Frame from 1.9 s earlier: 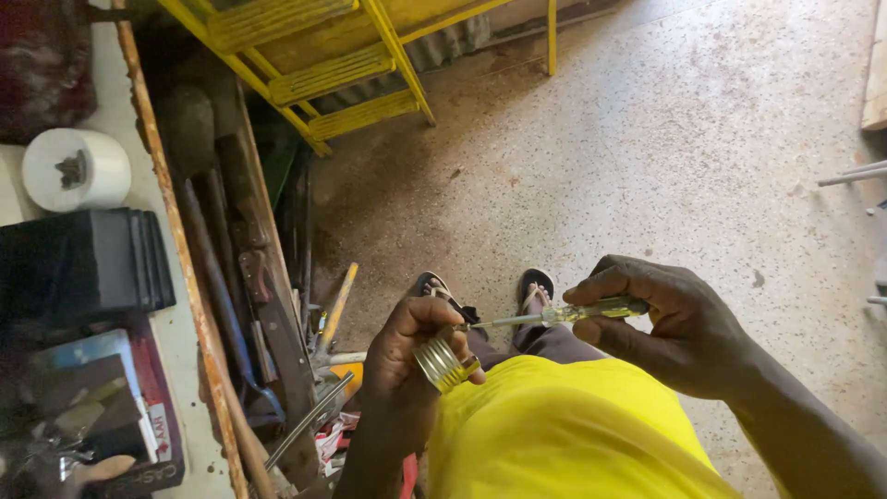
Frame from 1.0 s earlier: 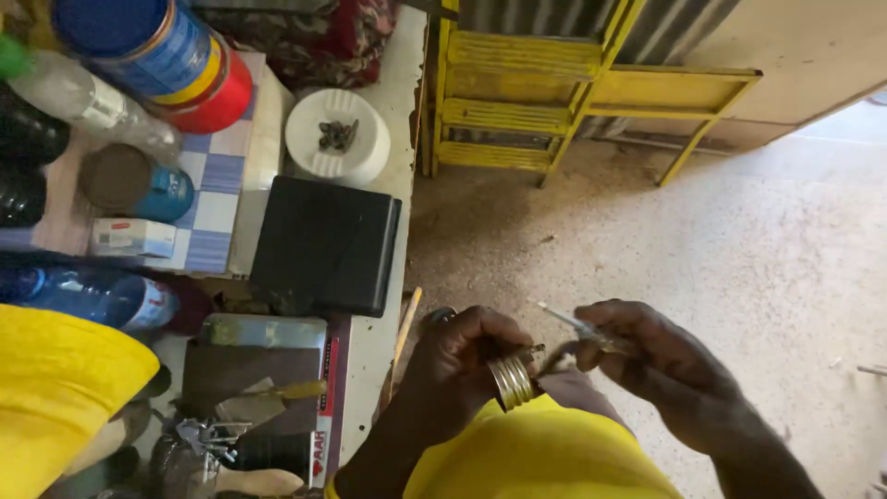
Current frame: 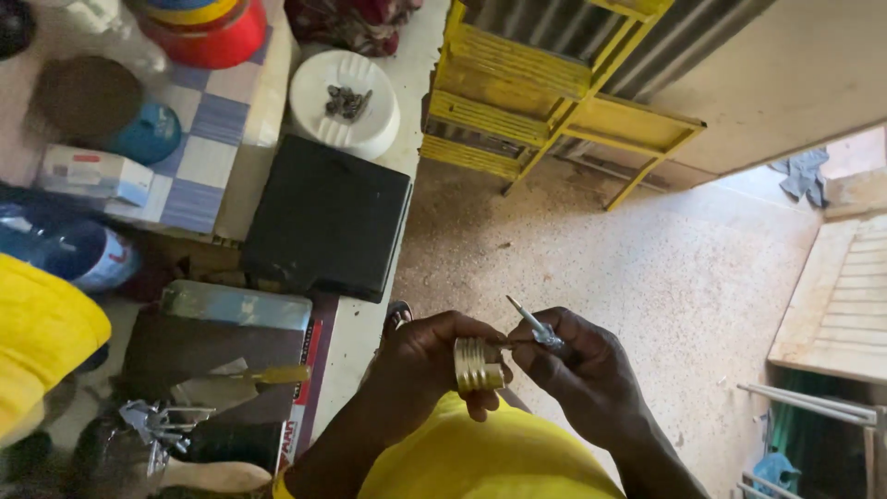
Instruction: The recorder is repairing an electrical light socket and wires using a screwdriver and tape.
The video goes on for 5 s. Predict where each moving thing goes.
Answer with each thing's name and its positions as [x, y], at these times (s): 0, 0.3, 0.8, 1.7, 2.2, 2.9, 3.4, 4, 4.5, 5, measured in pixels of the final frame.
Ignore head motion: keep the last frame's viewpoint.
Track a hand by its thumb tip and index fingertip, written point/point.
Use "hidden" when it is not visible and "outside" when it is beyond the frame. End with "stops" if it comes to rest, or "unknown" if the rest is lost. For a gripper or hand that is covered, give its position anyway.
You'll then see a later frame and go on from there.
brass threaded light socket: [477, 365] [456, 373] [466, 384] [458, 373] [430, 342] [444, 366] [422, 455] [309, 475] [256, 472] [215, 469]
clear-handled tester screwdriver: [536, 327] [518, 333] [531, 337] [520, 319] [543, 287] [518, 297] [492, 316] [426, 281] [370, 259] [363, 283]
left hand: [482, 356]/[498, 344] [472, 360]/[482, 352] [476, 365]/[485, 353] [471, 355]/[479, 345] [440, 321]/[459, 303] [450, 354]/[468, 315] [428, 411]/[446, 381] [326, 405]/[340, 380] [298, 419]/[283, 388] [220, 417]/[251, 388]
right hand: [522, 352]/[517, 348] [514, 356]/[509, 346] [515, 361]/[518, 355] [509, 345]/[517, 353] [537, 326]/[518, 316] [492, 333]/[492, 325] [483, 360]/[477, 348] [429, 330]/[422, 315] [397, 292]/[378, 283] [390, 320]/[369, 304]

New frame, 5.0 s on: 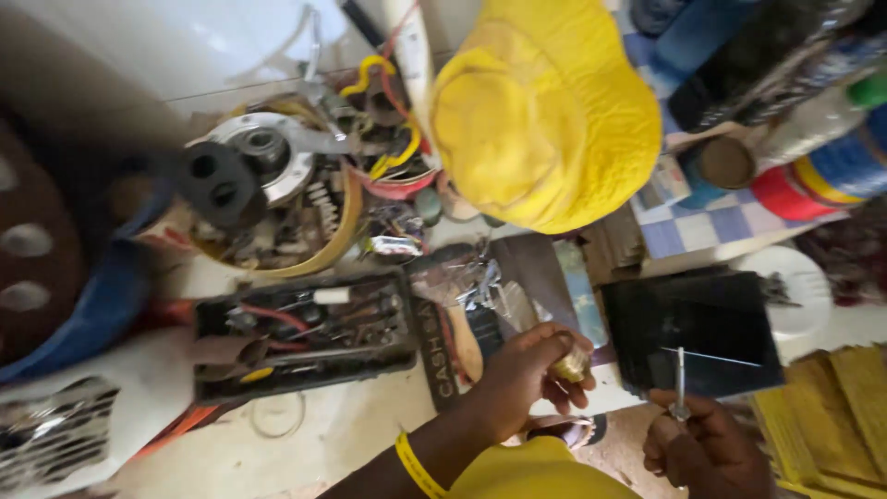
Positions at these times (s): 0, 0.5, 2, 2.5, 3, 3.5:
brass threaded light socket: [570, 365] [570, 365] [329, 377] [322, 360] [332, 338] [323, 344]
clear-handled tester screwdriver: [681, 388] [657, 382] [612, 387] [604, 398] [605, 403] [593, 437]
left hand: [563, 340]/[585, 349] [563, 342]/[588, 359] [292, 342]/[307, 334] [348, 355]/[328, 320] [353, 368]/[328, 294] [553, 449]/[572, 408]
right hand: [667, 428]/[658, 400] [667, 421]/[653, 394] [633, 415]/[623, 386] [638, 429]/[622, 400] [632, 433]/[624, 396] [577, 445]/[589, 424]

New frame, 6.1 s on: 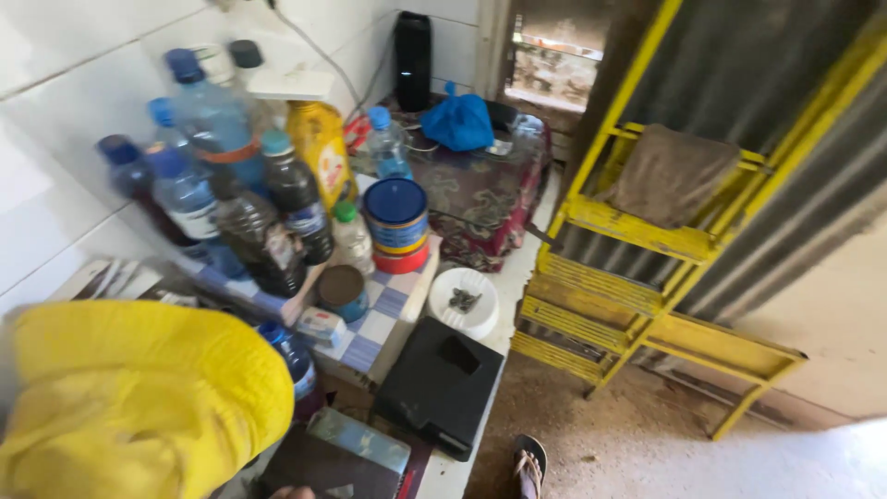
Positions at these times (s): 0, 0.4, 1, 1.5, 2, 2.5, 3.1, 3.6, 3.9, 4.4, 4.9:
black smartphone: [446, 371] [446, 371] [446, 371] [446, 371] [446, 371] [446, 371] [439, 368] [435, 369] [428, 383] [436, 383] [436, 383]

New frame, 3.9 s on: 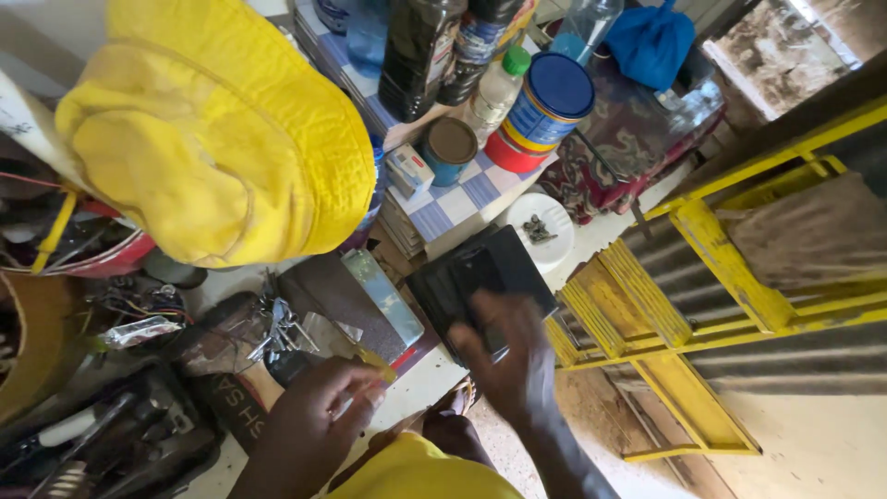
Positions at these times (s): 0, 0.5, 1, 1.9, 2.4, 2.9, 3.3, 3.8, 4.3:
left hand: [375, 392]/[375, 376] [418, 390]/[435, 416] [454, 417]/[430, 360] [397, 429]/[389, 381] [369, 379]/[375, 373] [399, 439]/[392, 400] [393, 403]/[381, 376] [324, 448]/[311, 414] [360, 416]/[358, 404]
right hand: [450, 339]/[483, 301] [400, 449]/[364, 379] [403, 385]/[402, 329] [512, 322]/[528, 294] [509, 320]/[526, 289] [529, 307]/[531, 287] [478, 374]/[478, 360] [382, 412]/[379, 375] [401, 428]/[398, 405]

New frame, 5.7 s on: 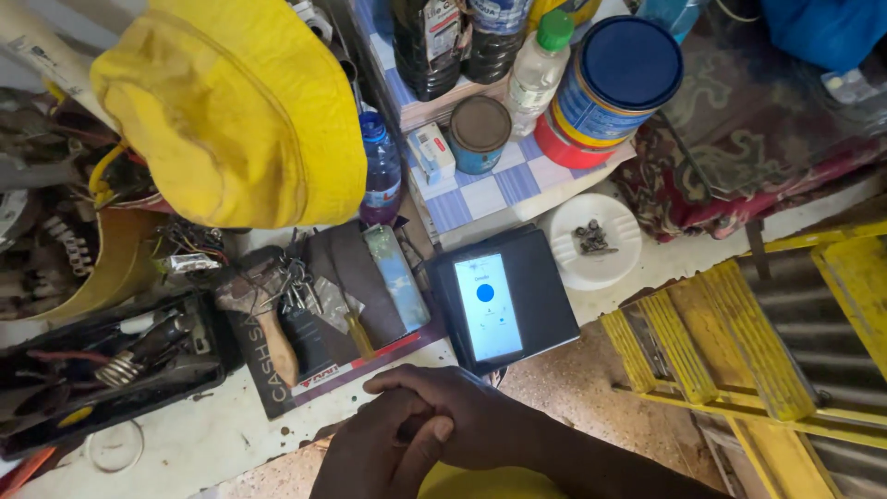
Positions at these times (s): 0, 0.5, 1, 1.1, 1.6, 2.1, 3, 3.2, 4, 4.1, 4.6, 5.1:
folded brown sandpaper piece: [18, 405] [18, 405] [18, 405] [18, 405] [18, 405] [18, 405] [18, 405] [3, 403] outside outside outside outside
left hand: [444, 424]/[439, 405] [384, 407]/[378, 383] [322, 378]/[338, 354] [314, 368]/[324, 349] [273, 440]/[268, 418] [129, 438]/[124, 418] [50, 395]/[41, 369] outside outside outside outside [54, 382]/[59, 374]
right hand: [403, 438]/[372, 391] [401, 419]/[388, 370] [520, 354]/[513, 333] [490, 357]/[478, 335] [354, 386]/[351, 366] [269, 393]/[277, 368] [203, 371]/[214, 351] [184, 370]/[197, 352] [149, 364]/[156, 351] [159, 364]/[167, 353] [151, 367]/[159, 353] [153, 374]/[165, 355]

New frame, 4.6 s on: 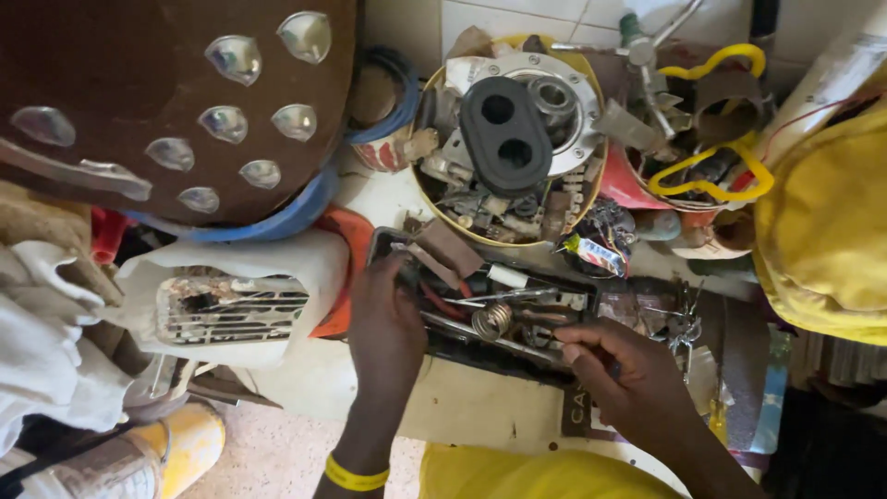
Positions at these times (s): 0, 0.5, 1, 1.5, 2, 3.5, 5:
left hand: [397, 292]/[395, 260] [391, 272]/[395, 265] [399, 269]/[404, 268] [410, 277]/[415, 271] [405, 276]/[417, 260] [413, 313]/[426, 281] [534, 226]/[523, 215]
right hand: [569, 354]/[563, 337] [564, 361]/[558, 338] [564, 360]/[556, 342] [557, 359]/[551, 340] [561, 365]/[554, 345] [558, 362]/[553, 339] [608, 390]/[594, 377]

